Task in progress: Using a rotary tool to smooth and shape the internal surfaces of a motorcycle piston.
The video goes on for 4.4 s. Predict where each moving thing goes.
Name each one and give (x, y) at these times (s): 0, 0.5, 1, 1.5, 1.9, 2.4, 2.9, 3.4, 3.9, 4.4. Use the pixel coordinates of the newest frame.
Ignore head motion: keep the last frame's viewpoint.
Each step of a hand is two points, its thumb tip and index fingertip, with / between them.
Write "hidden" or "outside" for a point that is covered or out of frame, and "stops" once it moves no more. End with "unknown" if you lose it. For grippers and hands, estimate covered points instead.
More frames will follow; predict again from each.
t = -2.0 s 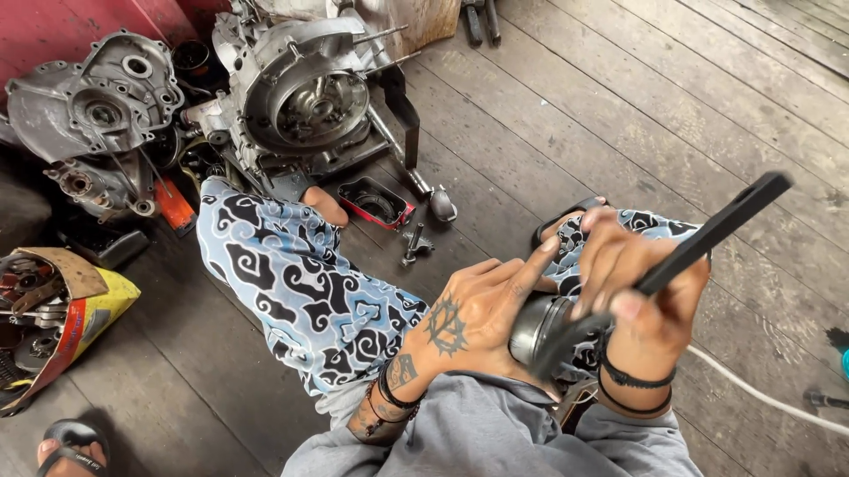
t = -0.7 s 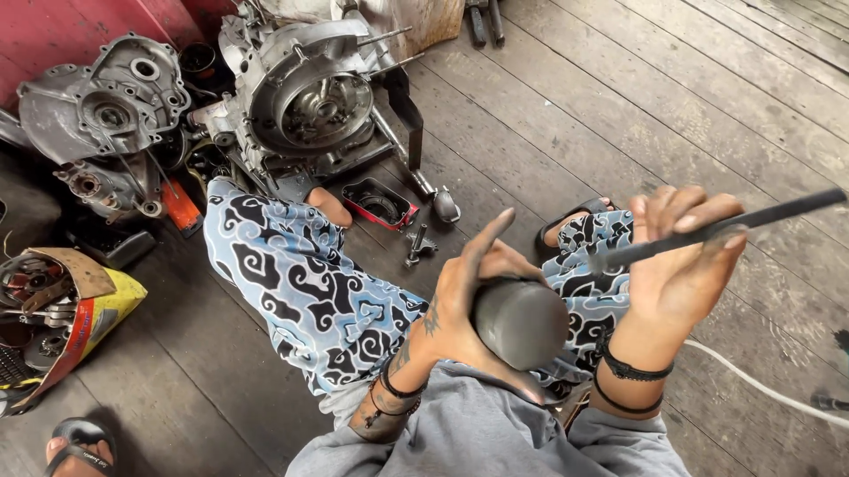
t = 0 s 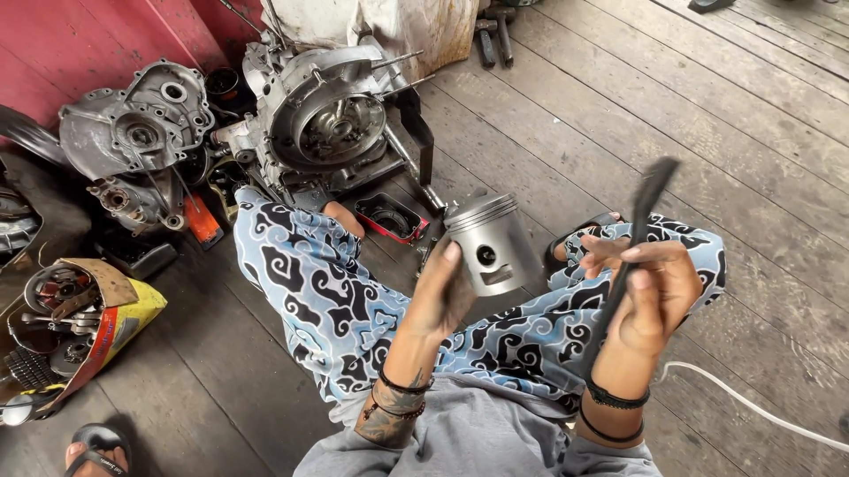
silver metal piston: (494, 245) (482, 267) (508, 284) (507, 277) (506, 285) (506, 284) (502, 280) stops
black-handled wire brush: (629, 262) (614, 268) (610, 300) (601, 292) (603, 300) (607, 297) (610, 286) (600, 293) (590, 298) (603, 285)
left hand: (452, 251)/(479, 221) (471, 274)/(482, 225) (482, 285)/(524, 229) (494, 294)/(504, 217) (479, 302)/(506, 219) (478, 298)/(495, 215) (475, 298)/(480, 210) (481, 289)/(456, 209) (483, 291)/(451, 210) (473, 298)/(459, 205)
right hand: (635, 274)/(634, 257) (610, 271)/(622, 244) (606, 314)/(593, 294) (569, 307)/(594, 299) (569, 318)/(594, 308) (568, 308)/(594, 297) (568, 297)/(605, 290) (552, 296)/(594, 297) (542, 305)/(586, 308) (565, 294)/(596, 286)

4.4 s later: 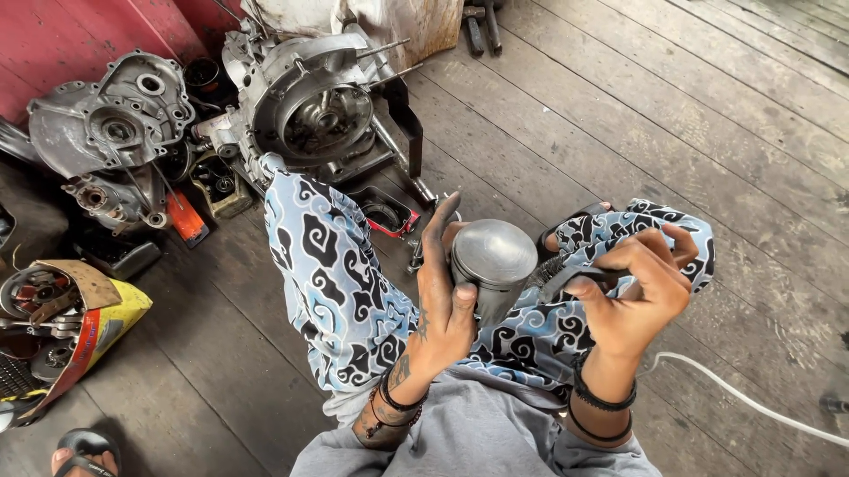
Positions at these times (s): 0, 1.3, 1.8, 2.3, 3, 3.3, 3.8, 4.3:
silver metal piston: (491, 268) (496, 276) (492, 265) (486, 288) (491, 272) (497, 271) (496, 275) (504, 273)
black-handled wire brush: (597, 276) (600, 281) (580, 289) (610, 266) (578, 292) (592, 290) (592, 286) (600, 276)
left hand: (466, 292)/(450, 197) (463, 278)/(461, 201) (469, 275)/(442, 197) (426, 251)/(501, 204) (450, 256)/(478, 195) (468, 268)/(496, 206) (492, 314)/(501, 235) (524, 325)/(501, 228)
right hand: (559, 285)/(589, 277) (555, 292)/(599, 282) (532, 295)/(578, 294) (593, 273)/(606, 270) (543, 302)/(559, 285) (555, 302)/(576, 286) (563, 292)/(586, 284) (578, 287)/(602, 280)

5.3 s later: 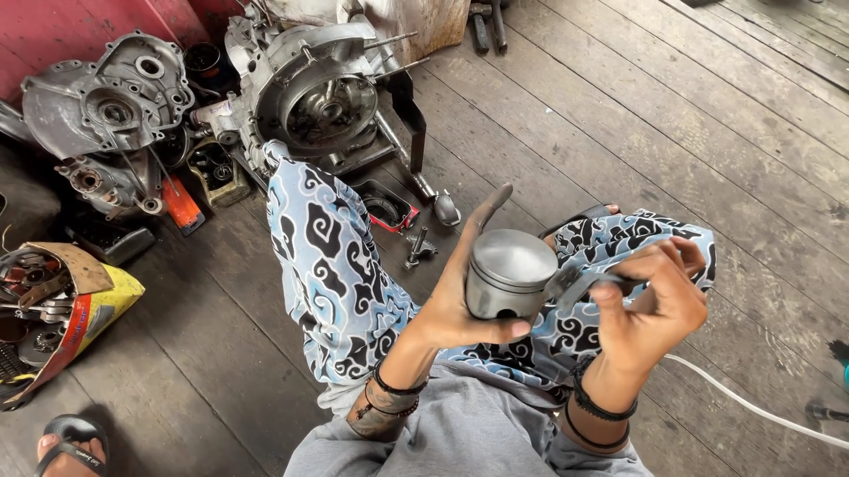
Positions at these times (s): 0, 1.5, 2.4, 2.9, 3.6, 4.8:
left hand: (523, 330)/(503, 188) (518, 340)/(511, 203) (525, 328)/(478, 192) (519, 339)/(499, 200) (533, 305)/(460, 190) (532, 295)/(458, 197)
right hand: (583, 289)/(608, 282) (588, 286)/(609, 284) (580, 290)/(605, 288) (585, 286)/(608, 284) (577, 280)/(610, 278) (557, 295)/(589, 293)

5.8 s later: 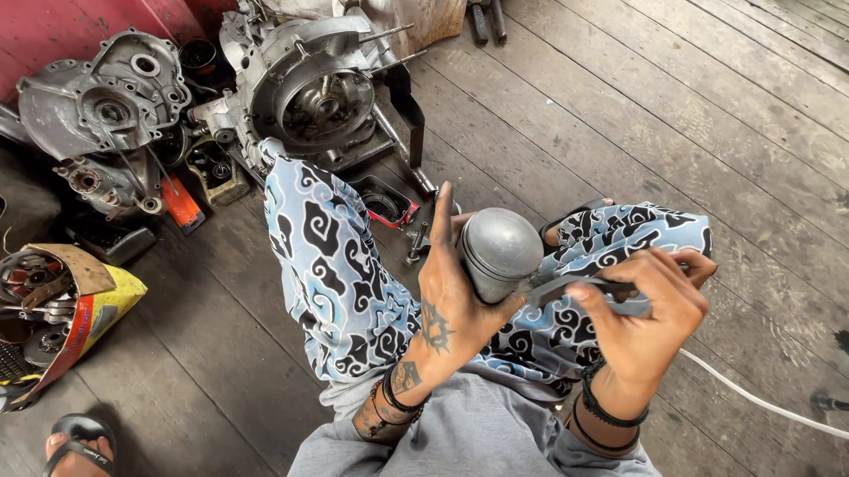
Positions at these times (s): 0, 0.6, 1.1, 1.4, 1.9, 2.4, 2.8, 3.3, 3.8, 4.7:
silver metal piston: (499, 253) (512, 284) (503, 293) (485, 306) (447, 291) (492, 283) (463, 280) (487, 282) (500, 284) (488, 282)
black-handled wire brush: (597, 282) (614, 279) (606, 278) (604, 274) (608, 259) (603, 281) (596, 285) (587, 290) (586, 290) (582, 305)
left hand: (521, 286)/(444, 192) (525, 341)/(503, 196) (500, 339)/(521, 222) (463, 332)/(537, 213) (443, 277)/(503, 244) (415, 246)/(519, 238) (385, 229)/(508, 235) (419, 223)/(532, 243) (478, 276)/(519, 221) (437, 292)/(470, 198)
right hand: (556, 291)/(594, 284) (594, 284)/(614, 283) (586, 287)/(597, 280) (579, 284)/(592, 276) (589, 265)/(598, 260) (591, 279)/(588, 273) (585, 285)/(583, 281) (578, 291)/(581, 289) (567, 306)/(580, 287) (539, 320)/(577, 306)

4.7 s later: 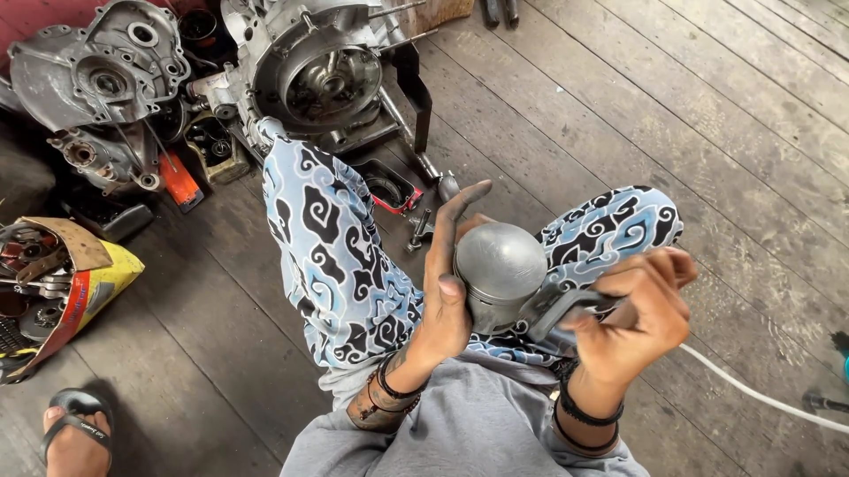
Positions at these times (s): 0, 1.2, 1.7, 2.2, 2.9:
left hand: (447, 285)/(481, 184) (470, 285)/(496, 190) (482, 285)/(479, 190) (491, 289)/(469, 188) (461, 271)/(474, 189)
right hand: (548, 315)/(586, 301) (557, 332)/(605, 303) (566, 308)/(608, 291) (556, 314)/(610, 293) (560, 308)/(611, 294)

